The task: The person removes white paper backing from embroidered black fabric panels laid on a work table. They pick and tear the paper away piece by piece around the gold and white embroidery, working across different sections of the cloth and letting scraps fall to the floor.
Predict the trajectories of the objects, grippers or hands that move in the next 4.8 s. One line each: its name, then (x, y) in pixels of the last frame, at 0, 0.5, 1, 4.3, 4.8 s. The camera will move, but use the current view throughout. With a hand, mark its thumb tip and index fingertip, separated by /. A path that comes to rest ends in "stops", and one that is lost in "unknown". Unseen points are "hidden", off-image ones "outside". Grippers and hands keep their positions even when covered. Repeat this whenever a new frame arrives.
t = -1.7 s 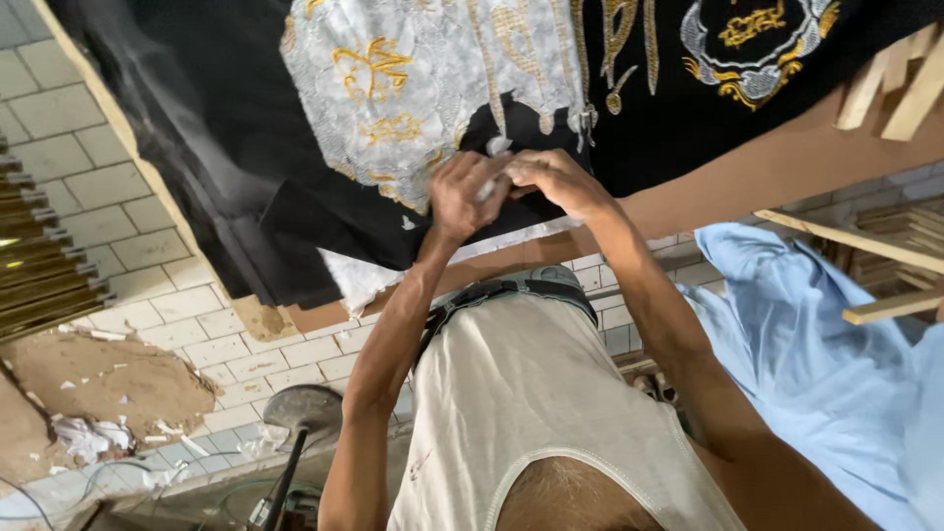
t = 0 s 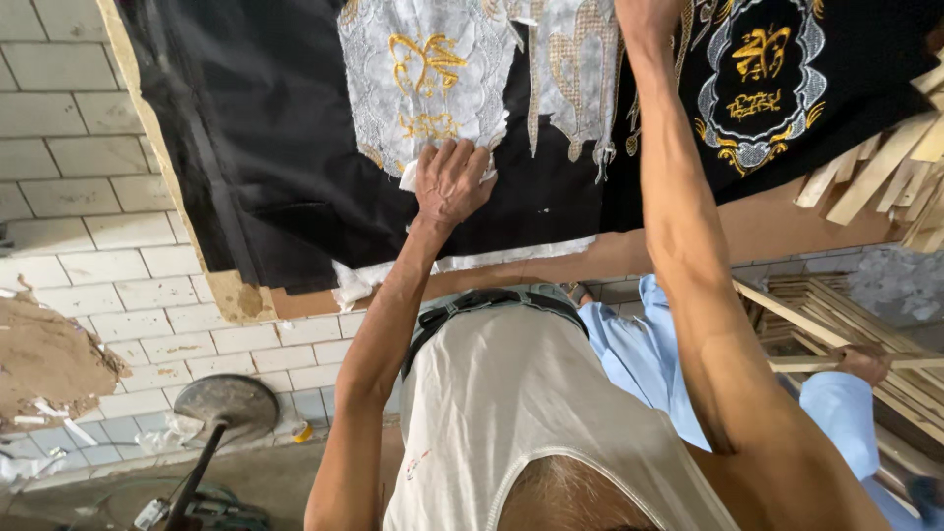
left hand: (487, 170)/(481, 155) (485, 171)/(478, 159) (488, 173)/(481, 157) (495, 163)/(474, 160) (462, 191)/(470, 158)

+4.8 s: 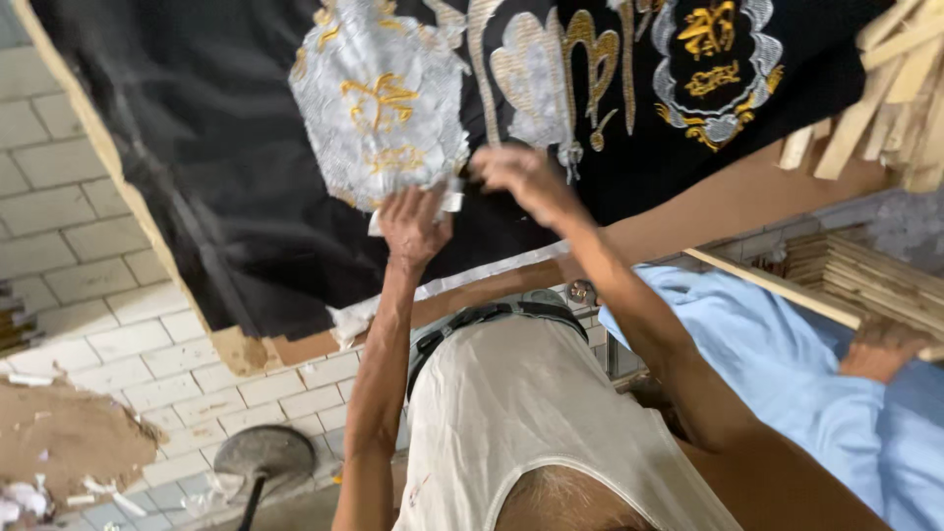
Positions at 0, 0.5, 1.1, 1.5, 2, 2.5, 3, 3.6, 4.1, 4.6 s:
black embroidered fabric panel: (450, 133) (450, 133) (450, 133) (450, 133) (450, 133) (450, 133) (450, 133) (497, 116) (591, 121) (586, 121)
crumpled wad of white paper scraps: (413, 211) (414, 208) (370, 149) (375, 72) (383, 67) (460, 163) (510, 187) hidden hidden hidden
left hand: (443, 212)/(444, 178) (467, 190)/(438, 193) (426, 99)/(411, 114) (433, 41)/(419, 31) (456, 49)/(423, 27) (434, 130)/(455, 130) (511, 194)/(510, 161) (571, 288)/(576, 239) (477, 191)/(445, 157) (541, 208)/(550, 169)

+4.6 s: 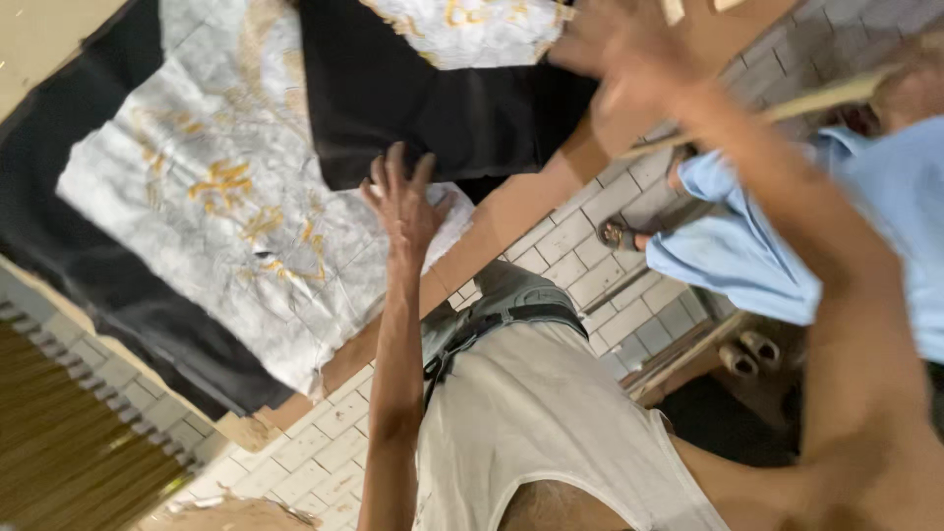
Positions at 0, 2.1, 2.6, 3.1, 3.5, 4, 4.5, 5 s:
black embroidered fabric panel: (443, 96) outside outside outside (495, 4) (345, 17) (519, 28) (519, 28)
left hand: (444, 197)/(423, 158) outside outside outside (522, 34)/outside (487, 111)/(449, 49) (529, 57)/outside (335, 250)/(285, 237)

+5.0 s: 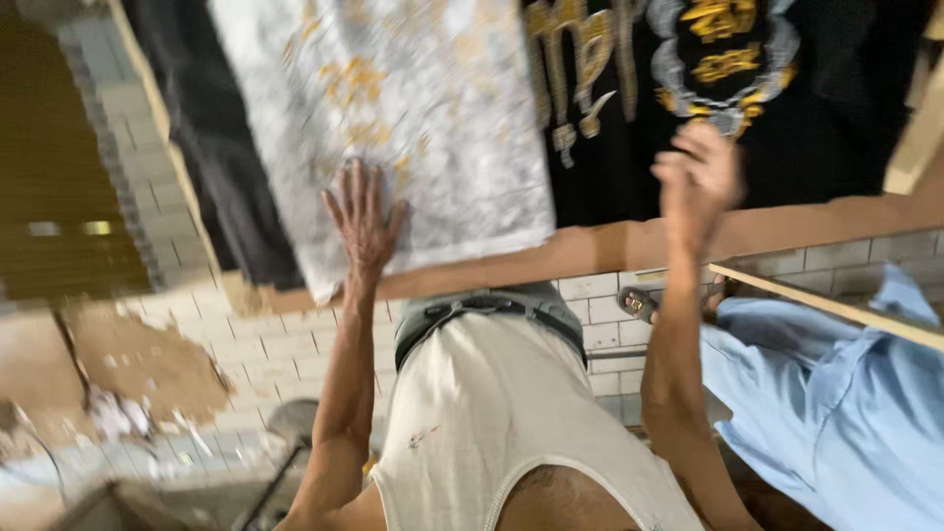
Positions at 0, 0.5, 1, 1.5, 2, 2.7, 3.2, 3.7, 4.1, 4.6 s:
white paper backing sheet: (406, 125) (406, 125) (406, 125) (414, 194) (408, 196) (426, 183) (414, 194) (430, 200) (421, 194) (442, 175)
small white paper scrap: hidden hidden hidden hidden (363, 279) (345, 345) (340, 323) (296, 358) hidden hidden
left hand: (406, 198)/(372, 163) (316, 278)/(297, 240) (340, 259)/(340, 247) (372, 248)/(322, 212) (359, 286)/(352, 263) (348, 346)/(354, 334) (329, 339)/(336, 332) (302, 367)/(297, 350) (347, 222)/(292, 202) (377, 232)/(307, 204)
right hand: (671, 160)/(693, 135) (413, 244)/(395, 208) (371, 259)/(369, 229) (389, 218)/(391, 211) (383, 224)/(368, 216) (364, 200)/(385, 198) (375, 236)/(400, 231) (376, 235)/(393, 225) (368, 231)/(371, 224) (433, 150)/(454, 137)

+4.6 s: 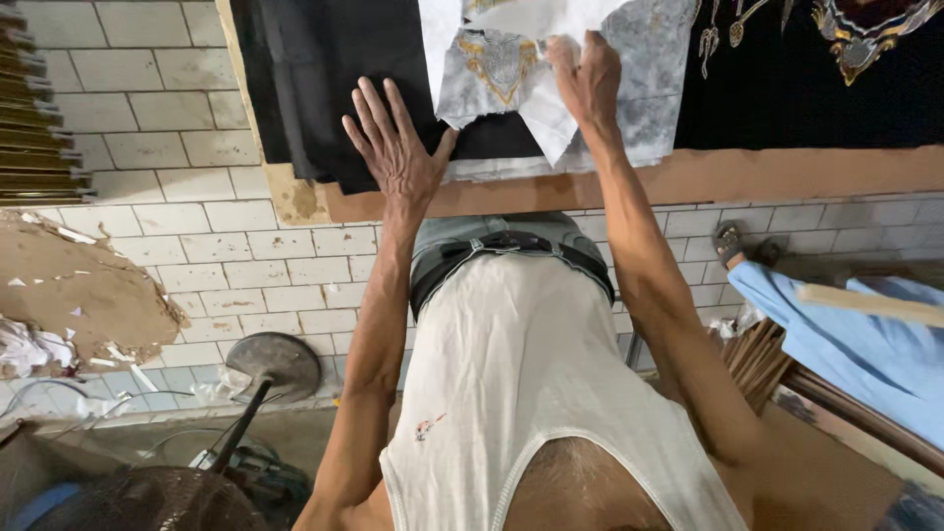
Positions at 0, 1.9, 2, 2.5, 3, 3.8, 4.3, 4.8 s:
white paper backing sheet: (553, 66) hidden (529, 54) (528, 64) (516, 49) outside stops
torn strip of white paper: hidden hidden hidden (603, 144) (636, 112) (752, 107) (689, 98) (663, 142)
left hand: (456, 128)/(386, 79) (430, 79)/(399, 26) (442, 93)/(420, 37) (521, 127)/(511, 57) (522, 148)/(510, 60) (578, 151)/(590, 70) (611, 171)/(641, 88) (636, 163)/(665, 105)

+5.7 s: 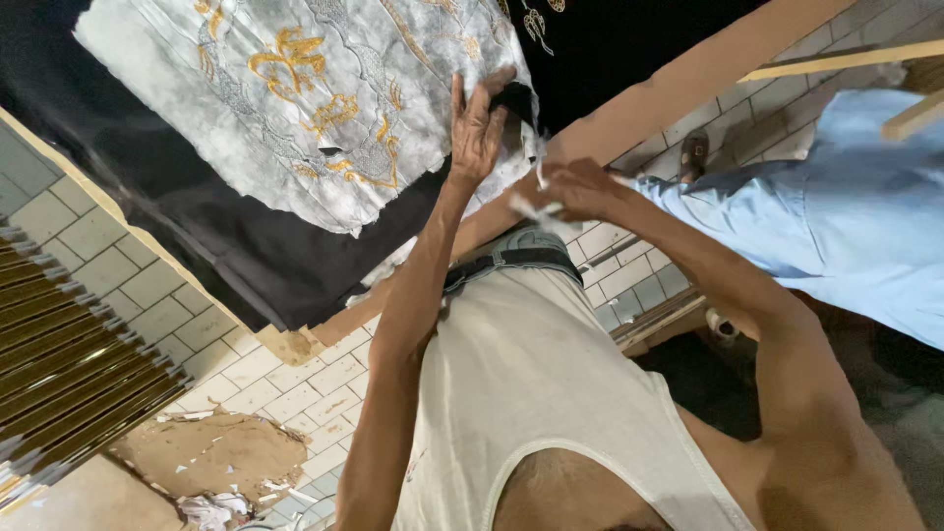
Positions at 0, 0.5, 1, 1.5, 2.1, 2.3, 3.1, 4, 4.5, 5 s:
white paper backing sheet: (310, 96) (310, 96) (310, 96) (328, 87) (308, 65) (340, 38) (306, 11) (279, 11) (301, 12) (319, 12)
torn strip of white paper: (540, 199) (475, 190) (322, 241) (323, 235) (302, 211) (296, 200) (266, 167) (192, 82) (196, 87) (190, 76)
left hand: (502, 103)/(510, 69) (480, 208)/(487, 154) (361, 212)/(333, 232) (366, 199)/(322, 222) (355, 177)/(302, 196) (354, 160)/(295, 178) (340, 130)/(261, 132) (272, 44)/(178, 24) (267, 40)/(160, 37) (232, 42)/(149, 22)
right hand: (550, 218)/(538, 210) (486, 184)/(469, 170) (339, 187)/(320, 207) (363, 203)/(351, 186) (304, 146)/(299, 149) (300, 109)/(301, 107) (196, 6)/(182, 28) (206, 8)/(104, 25) unknown

